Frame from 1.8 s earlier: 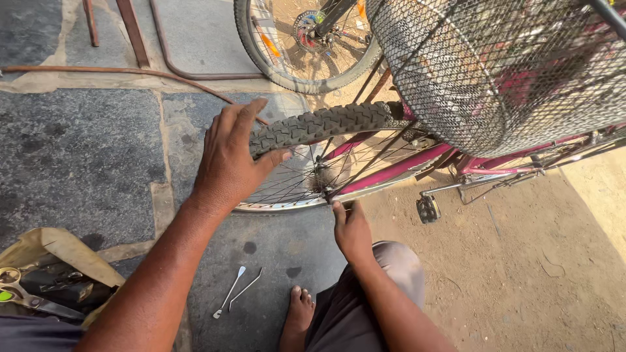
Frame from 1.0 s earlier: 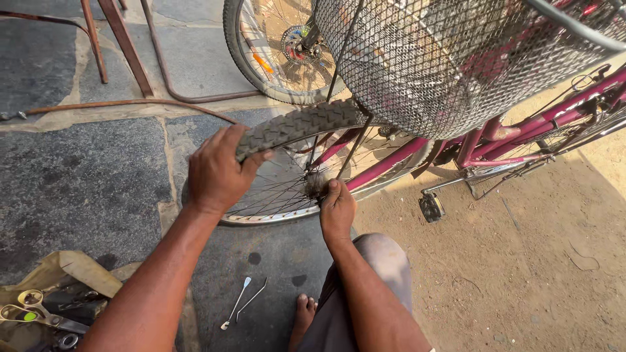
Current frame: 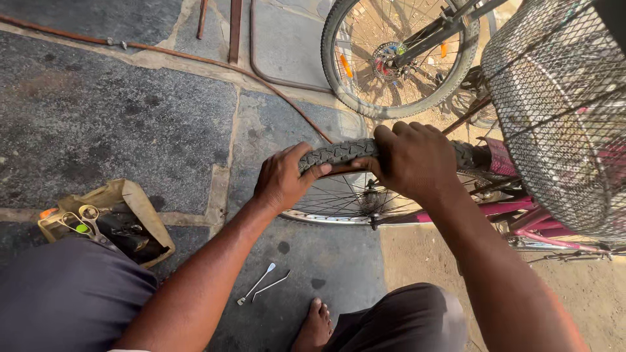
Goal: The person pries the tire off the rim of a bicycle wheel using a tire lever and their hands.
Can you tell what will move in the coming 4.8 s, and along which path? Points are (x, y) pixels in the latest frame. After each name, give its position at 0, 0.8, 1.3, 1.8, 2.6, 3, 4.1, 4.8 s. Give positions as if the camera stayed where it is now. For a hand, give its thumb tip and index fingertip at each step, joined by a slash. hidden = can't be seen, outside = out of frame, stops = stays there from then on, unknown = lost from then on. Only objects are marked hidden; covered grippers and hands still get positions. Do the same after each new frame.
bicycle front wheel with knobby tire: (360, 178) (358, 184) (380, 180) (383, 183) (376, 177) (380, 179) (381, 174) (376, 174)
left hand: (330, 168)/(311, 152) (322, 177)/(316, 155) (363, 177)/(360, 126) (396, 168)/(382, 145) (360, 157)/(349, 129) (357, 160)/(346, 135) (352, 157)/(336, 139) (350, 154)/(339, 139)
right hand: (353, 165)/(386, 148) (382, 155)/(382, 143) (411, 218)/(411, 215) (407, 204)/(388, 213) (412, 208)/(391, 214) (412, 207)/(390, 214) (416, 214)/(417, 208) (367, 155)/(402, 147)

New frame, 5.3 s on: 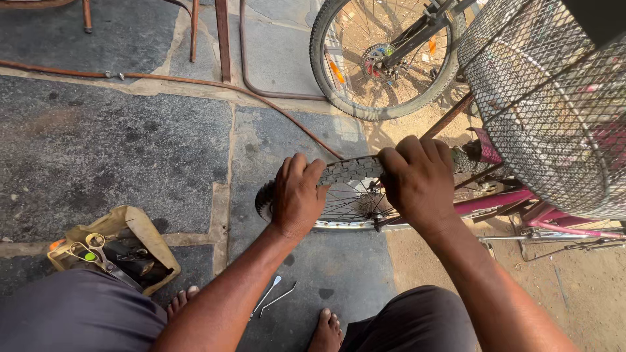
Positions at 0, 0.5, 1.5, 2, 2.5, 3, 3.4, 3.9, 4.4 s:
left hand: (327, 188)/(323, 164) (342, 174)/(329, 156) (442, 179)/(427, 145) (300, 198)/(282, 167) (327, 185)/(307, 163) (329, 177)/(313, 167) (325, 188)/(309, 161) (439, 182)/(424, 141) (279, 207)/(260, 178)
right hand: (378, 172)/(382, 157) (352, 169)/(389, 153) (409, 207)/(390, 215) (414, 212)/(402, 213) (353, 179)/(380, 159) (350, 173)/(388, 160) (368, 192)/(383, 165) (410, 212)/(387, 214) (416, 212)/(394, 218)

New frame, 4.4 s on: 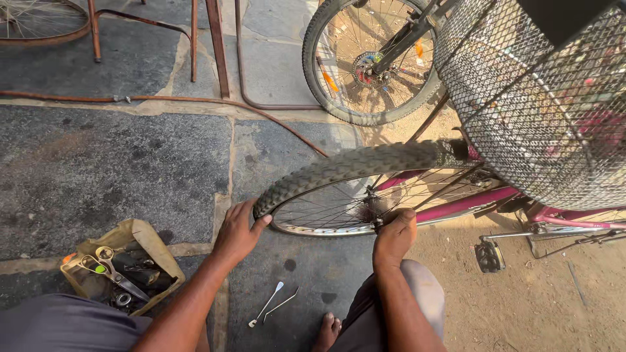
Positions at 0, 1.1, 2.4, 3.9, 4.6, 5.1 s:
bicycle front wheel with knobby tire: (360, 186) (345, 185) (328, 180) (353, 183) stops
metal tire lever with flat spoon end: (267, 303) (267, 303) (280, 278) (317, 175) (320, 186) (323, 185)
left hand: (276, 212)/(256, 185) (311, 177)/(296, 171) (279, 286)/(282, 287) (317, 182)/(320, 199) (325, 191)/(328, 207) (329, 192)/(331, 201)
right hand: (411, 210)/(390, 218) (339, 163)/(368, 148) (343, 165)/(375, 148) (326, 144)/(360, 139) (335, 133)/(360, 140) (337, 132)/(359, 139)

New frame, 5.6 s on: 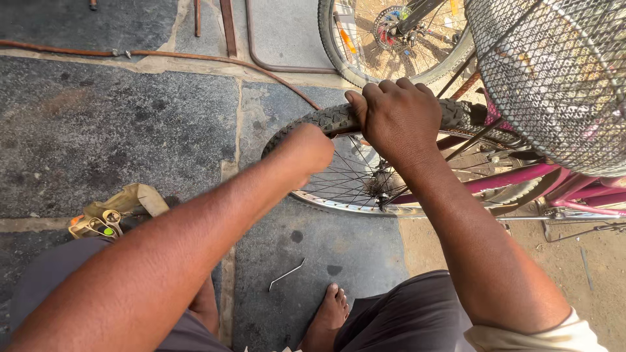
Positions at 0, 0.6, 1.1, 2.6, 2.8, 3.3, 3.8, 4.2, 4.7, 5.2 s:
metal tire lever with flat spoon end: (331, 138) (334, 154) (337, 162) (338, 173) (338, 175) (348, 177) (347, 187) (346, 193) stops
thin bent metal tire lever: (287, 274) hidden hidden (357, 229) (387, 198) (395, 164) (404, 122) (404, 128) (410, 141) (404, 134)
left hand: (329, 145)/(327, 155) (338, 159)/(340, 167) (348, 163)/(335, 141) (355, 162)/(352, 152) (356, 162)/(353, 152) (364, 170)/(361, 142) (365, 176)/(366, 145) (359, 183)/(375, 162) (360, 184)/(374, 157) (362, 182)/(376, 167)
right hand: (350, 93)/(373, 104) (348, 98)/(371, 109) (347, 112)/(372, 103) (368, 231)/(362, 227) (406, 210)/(402, 207) (425, 117)/(434, 133) (438, 87)/(439, 91) (438, 88)/(435, 104) (440, 146)/(418, 143) (426, 112)/(443, 120)

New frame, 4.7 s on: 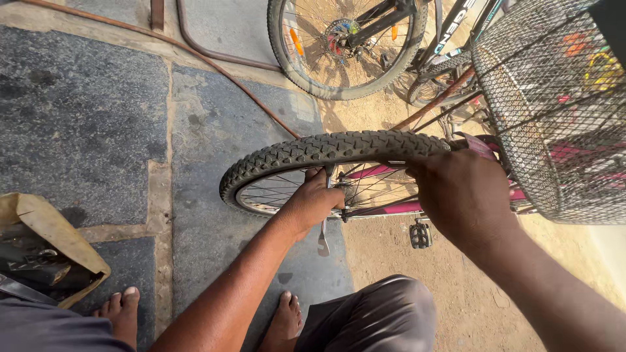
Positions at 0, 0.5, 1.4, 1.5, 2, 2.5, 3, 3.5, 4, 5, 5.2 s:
metal tire lever with flat spoon end: (326, 207) (324, 208) (315, 180) (313, 179) (313, 177) (314, 173) (320, 172) (317, 170) (310, 169) (279, 176) (281, 177)
thin bent metal tire lever: (401, 164) (392, 157) (383, 164) (381, 167) (380, 174) (370, 180) (369, 182) (441, 234) (405, 197) (369, 198) (375, 171)
left hand: (340, 199)/(349, 171) (341, 197)/(350, 180) (335, 169)/(319, 180) (335, 169)/(318, 179) (333, 166)/(320, 169) (335, 165)/(328, 162) (337, 162)/(325, 173) (339, 162)/(331, 160) (330, 161)/(323, 165) (305, 158)/(307, 157) (308, 158)/(309, 159)
right hand: (424, 170)/(401, 164) (409, 136)/(422, 146) (384, 188)/(399, 181) (384, 195)/(398, 187) (381, 203)/(395, 175) (372, 198)/(383, 183) (367, 196)/(367, 198) (434, 219)/(411, 227) (417, 187)/(415, 184) (382, 210)/(379, 199) (388, 169)/(388, 173)

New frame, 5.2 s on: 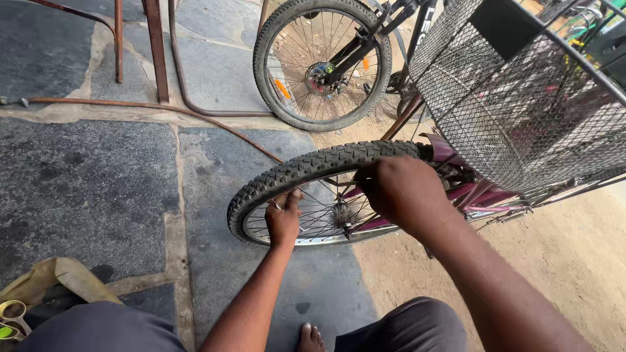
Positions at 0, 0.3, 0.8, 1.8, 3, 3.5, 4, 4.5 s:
bicycle front wheel with knobby tire: (331, 191) (324, 195) (325, 195) (328, 195) (323, 199) (323, 202) (325, 197) (332, 197)
thin bent metal tire lever: (352, 184) (333, 168) (336, 168) (358, 161) (358, 176) (365, 175) (347, 181) (380, 196)
left hand: (299, 185)/(302, 186) (300, 185)/(303, 186) (302, 188)/(305, 193) (308, 182)/(312, 190) (311, 191)/(316, 199) (311, 193)/(312, 201) (310, 190)/(312, 195) (313, 186)/(315, 194)
right hand: (362, 180)/(365, 184) (346, 156)/(348, 150) (343, 152)/(343, 152) (366, 144)/(373, 153) (363, 159)/(379, 165) (368, 155)/(392, 161) (362, 174)/(369, 178) (395, 198)/(402, 197)

